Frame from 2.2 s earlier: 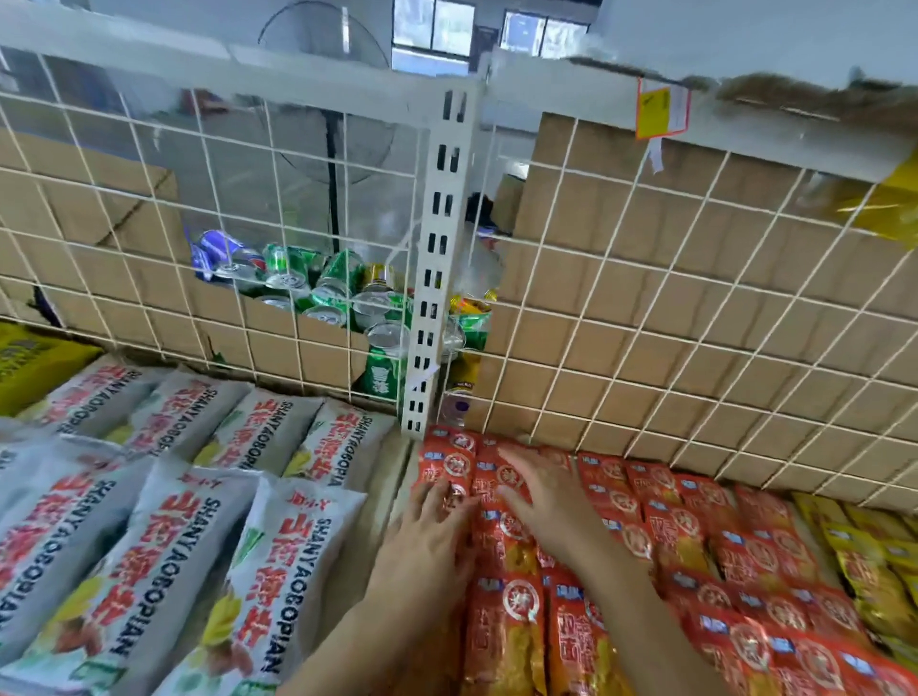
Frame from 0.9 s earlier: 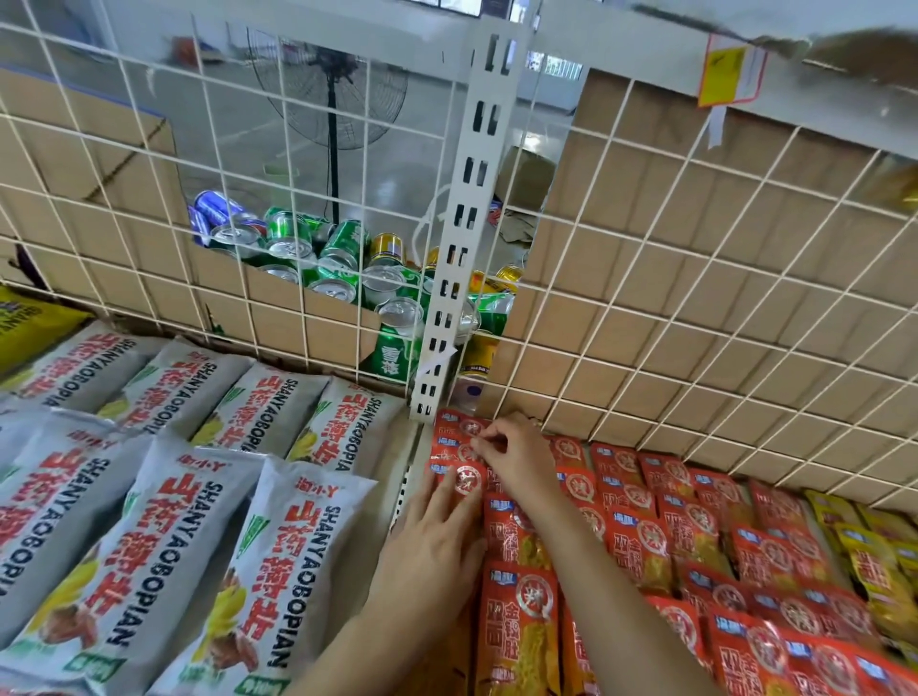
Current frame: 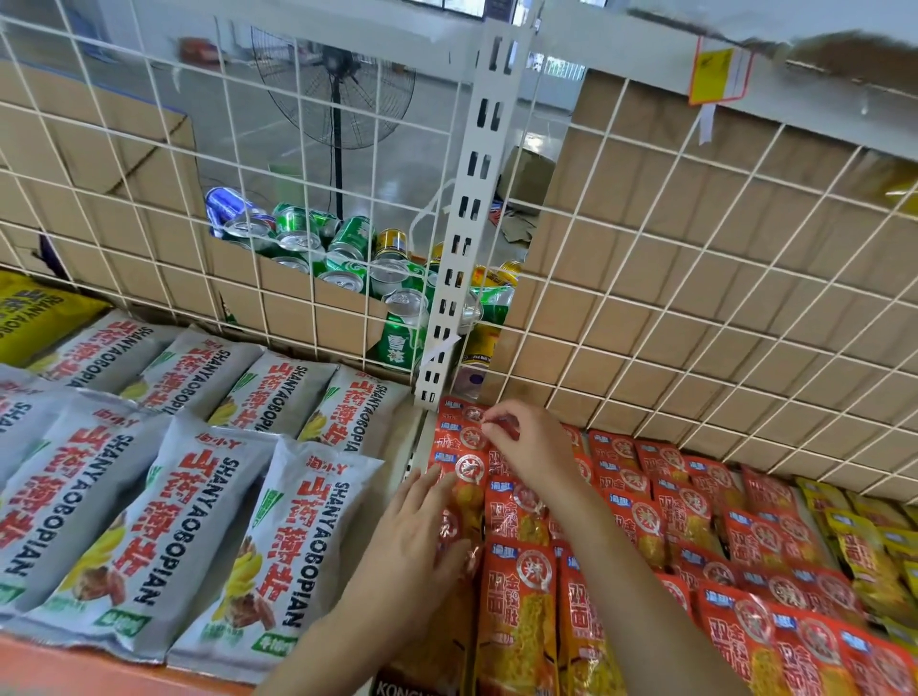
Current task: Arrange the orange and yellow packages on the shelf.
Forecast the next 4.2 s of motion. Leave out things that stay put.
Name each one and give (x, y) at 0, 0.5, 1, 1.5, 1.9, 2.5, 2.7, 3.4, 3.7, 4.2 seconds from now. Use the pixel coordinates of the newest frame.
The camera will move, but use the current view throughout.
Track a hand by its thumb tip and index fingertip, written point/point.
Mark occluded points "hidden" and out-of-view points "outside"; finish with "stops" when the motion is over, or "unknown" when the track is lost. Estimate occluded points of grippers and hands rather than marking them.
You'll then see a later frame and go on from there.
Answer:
orange KONCHEW snack packet: (438, 610) (434, 613) (433, 615) (439, 615) (440, 622) (436, 638) stops
left hand: (469, 520)/(454, 449) (459, 617)/(427, 495) (467, 601)/(446, 504) (473, 642)/(457, 516) (486, 642)/(473, 518) (470, 658)/(467, 537) (479, 614)/(472, 523) (477, 673)/(473, 549) (469, 665)/(447, 551) (472, 672)/(454, 547)
right hand: (481, 419)/(481, 413) (443, 510)/(448, 498) (439, 506)/(449, 503) (459, 489)/(465, 487) (458, 489)/(462, 487) (460, 490)/(463, 486) (460, 488)/(463, 485) (460, 493)/(464, 491) stops

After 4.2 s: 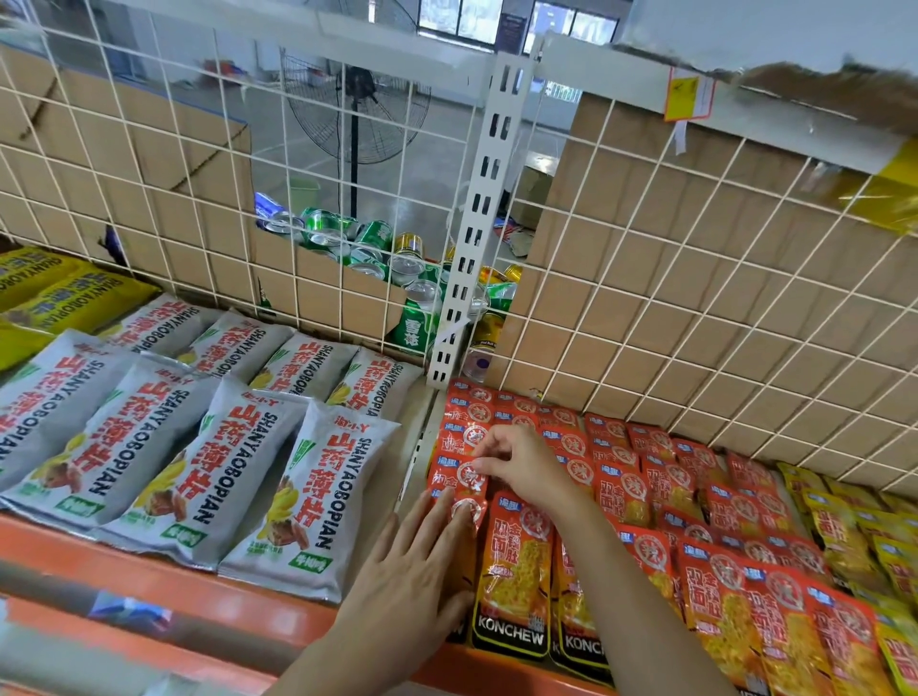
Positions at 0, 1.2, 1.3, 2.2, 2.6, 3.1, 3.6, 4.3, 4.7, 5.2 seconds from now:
left hand: (476, 601)/(462, 498) (487, 516)/(491, 462) (482, 523)/(490, 455) (487, 524)/(493, 469) (471, 536)/(457, 450) (465, 553)/(443, 462) (449, 541)/(417, 448) (496, 499)/(474, 437) (498, 499)/(482, 436) (529, 492)/(498, 432)
right hand: (468, 460)/(472, 456) (478, 430)/(479, 415) (478, 429)/(480, 417) (465, 419)/(471, 393) (491, 425)/(491, 408) (478, 453)/(480, 459) (477, 452)/(478, 458) (541, 478)/(541, 475) (524, 458)/(523, 433) (520, 442)/(519, 441)

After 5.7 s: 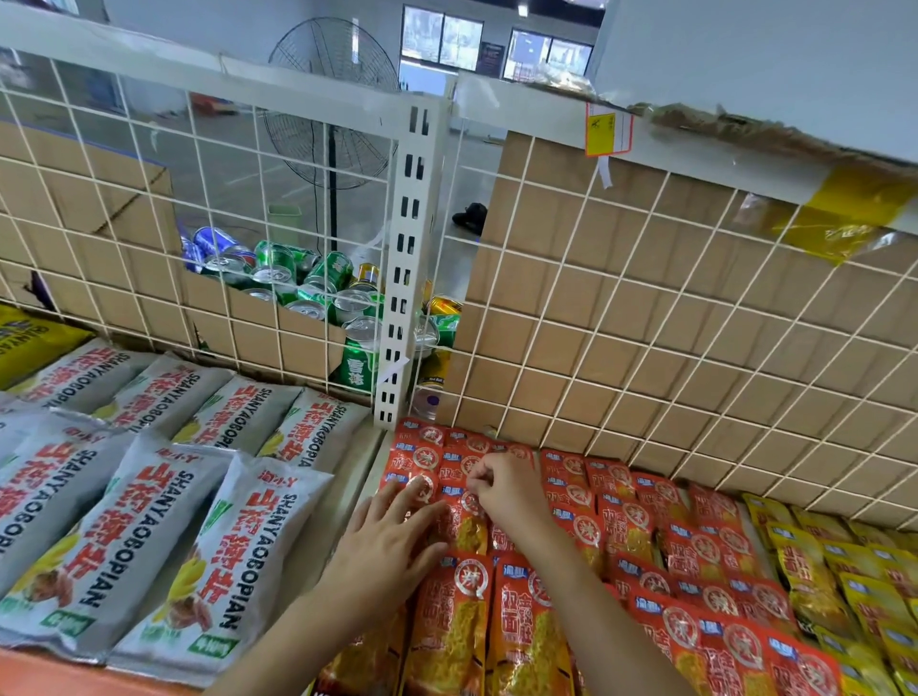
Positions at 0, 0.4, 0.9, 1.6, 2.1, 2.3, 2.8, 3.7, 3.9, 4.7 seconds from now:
orange KONCHEW snack packet: (449, 629) (449, 629) (449, 629) (449, 629) (449, 629) (449, 629) (449, 629) (449, 629) (449, 629) (448, 648)
left hand: (447, 550)/(453, 483) (447, 550)/(451, 484) (452, 552)/(456, 477) (460, 543)/(464, 474) (473, 567)/(482, 540) (467, 556)/(475, 530) (475, 549)/(484, 514) (470, 532)/(478, 486) (494, 579)/(486, 499) (485, 659)/(461, 594)
right hand: (469, 475)/(466, 479) (474, 472)/(468, 481) (460, 454)/(467, 428) (465, 454)/(467, 433) (475, 452)/(465, 445) (477, 449)/(465, 445) (473, 454)/(463, 450) (489, 449)/(483, 434) (483, 476)/(481, 452) (477, 538)/(471, 525)

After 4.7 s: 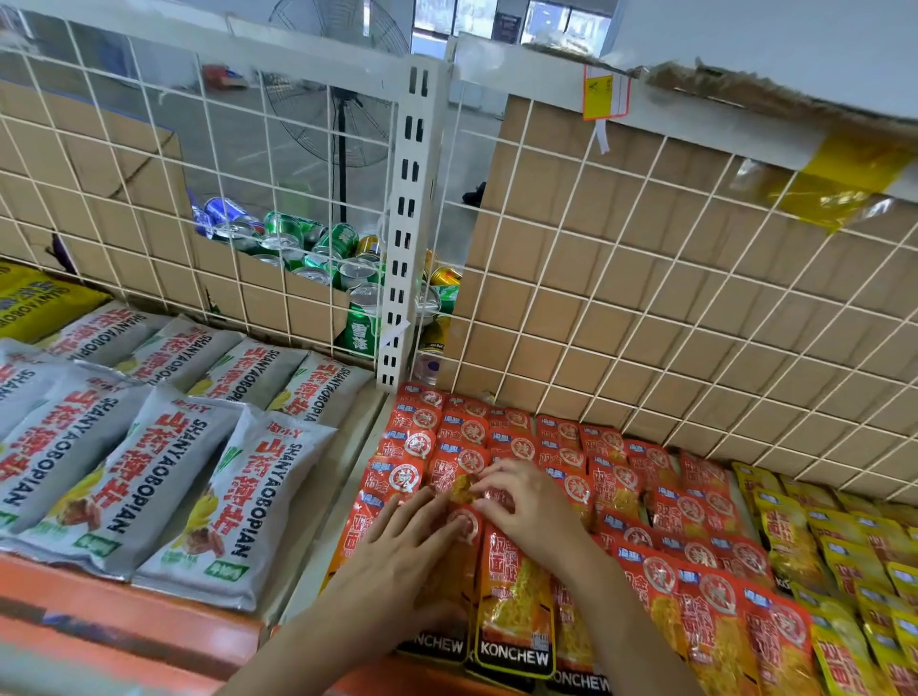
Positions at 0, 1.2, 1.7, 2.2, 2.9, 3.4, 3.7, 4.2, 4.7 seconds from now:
orange KONCHEW snack packet: (516, 591) (511, 560) (510, 563) (510, 562) (510, 563) (506, 560) (454, 550) (431, 584) (436, 584)
orange KONCHEW snack packet: (440, 585) (438, 585) (438, 557) (446, 533) (443, 537) (441, 539) (417, 535) stops
left hand: (472, 592)/(455, 541) (443, 671)/(446, 540) (447, 656)/(470, 562) (456, 596)/(491, 509) (460, 605)/(450, 524) (466, 577)/(456, 491) (419, 537)/(396, 451) (409, 531)/(396, 461) (413, 531)/(395, 458)
right hand: (470, 489)/(465, 479) (532, 485)/(527, 493) (530, 490)/(526, 496) (531, 488)/(526, 494) (533, 489)/(527, 496) (535, 488)/(529, 494) (494, 482)/(489, 486) (461, 505)/(460, 508) (463, 505)/(462, 505)

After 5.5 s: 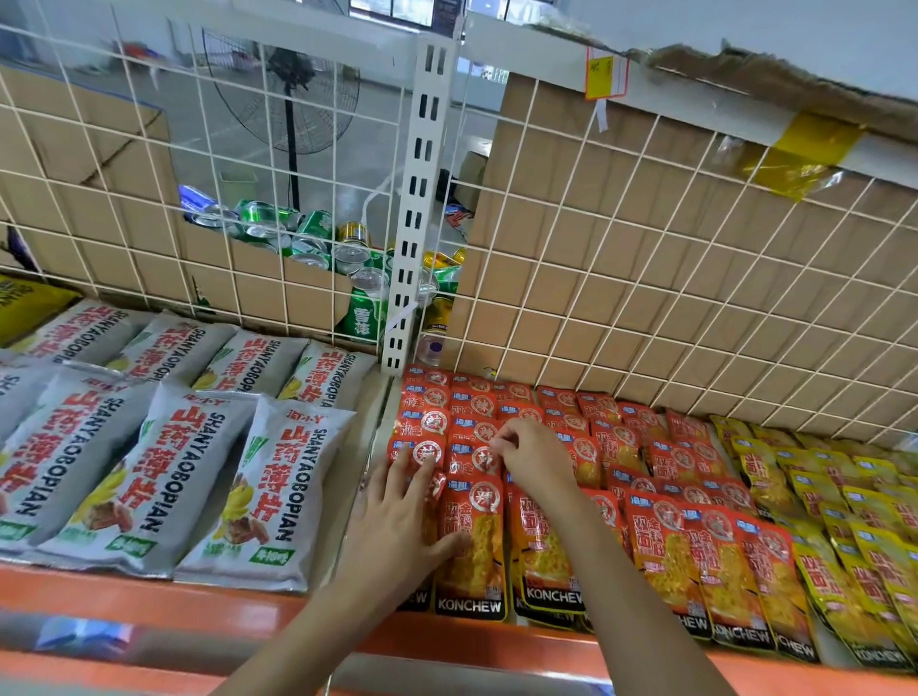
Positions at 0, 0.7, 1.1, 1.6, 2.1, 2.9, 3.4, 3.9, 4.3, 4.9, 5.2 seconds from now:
left hand: (473, 521)/(427, 437) (470, 498)/(448, 432) (460, 500)/(456, 463) (465, 496)/(456, 428) (463, 436)/(452, 394) (495, 425)/(485, 383) (510, 413)/(493, 380) (512, 413)/(497, 377) (520, 425)/(514, 389) (530, 423)/(517, 392) (529, 423)/(516, 393)
right hand: (491, 434)/(494, 444) (477, 436)/(485, 428) (474, 440)/(480, 430) (481, 429)/(487, 423) (473, 438)/(483, 406) (533, 403)/(535, 384) (506, 402)/(503, 387) (509, 397)/(507, 381) (539, 394)/(521, 386) (529, 399)/(512, 388) (525, 397)/(509, 385)

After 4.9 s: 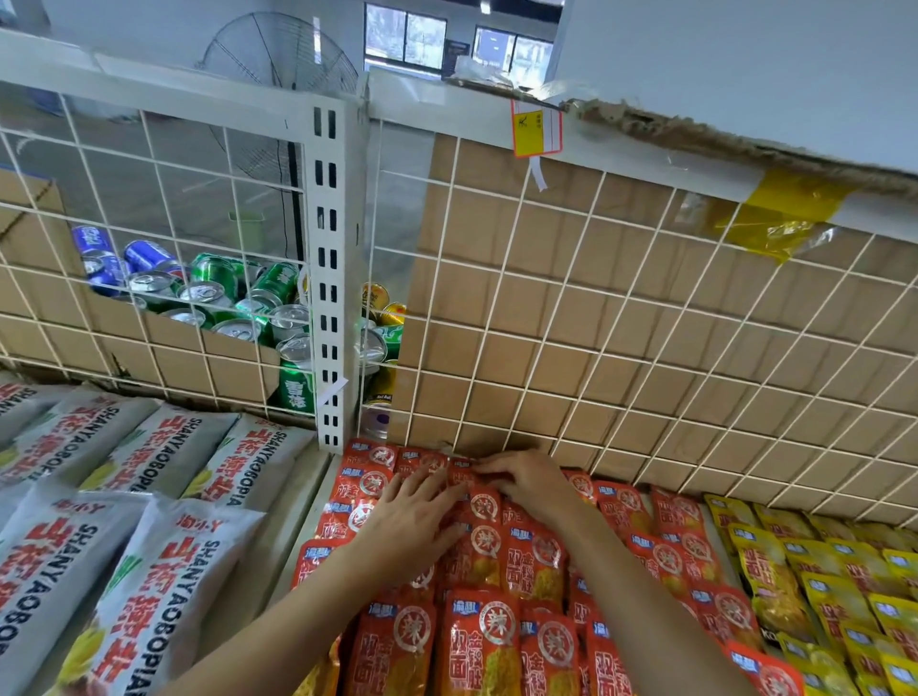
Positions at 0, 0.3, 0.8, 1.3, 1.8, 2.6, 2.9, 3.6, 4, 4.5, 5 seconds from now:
left hand: (469, 527)/(470, 474) (467, 527)/(469, 475) (470, 565)/(478, 503) (475, 566)/(475, 508) (472, 631)/(476, 540) (483, 690)/(488, 567) (478, 691)/(484, 566) (425, 635)/(410, 592) (423, 637)/(411, 594) (400, 593)/(402, 516) (456, 621)/(451, 601)
right hand: (487, 479)/(471, 463) (482, 476)/(467, 461) (474, 486)/(480, 484) (477, 478)/(481, 481) (479, 518)/(492, 516) (483, 513)/(487, 517) (492, 563)/(491, 565) (423, 509)/(433, 504) (425, 499)/(432, 500) (462, 505)/(474, 508) (470, 512)/(478, 515)

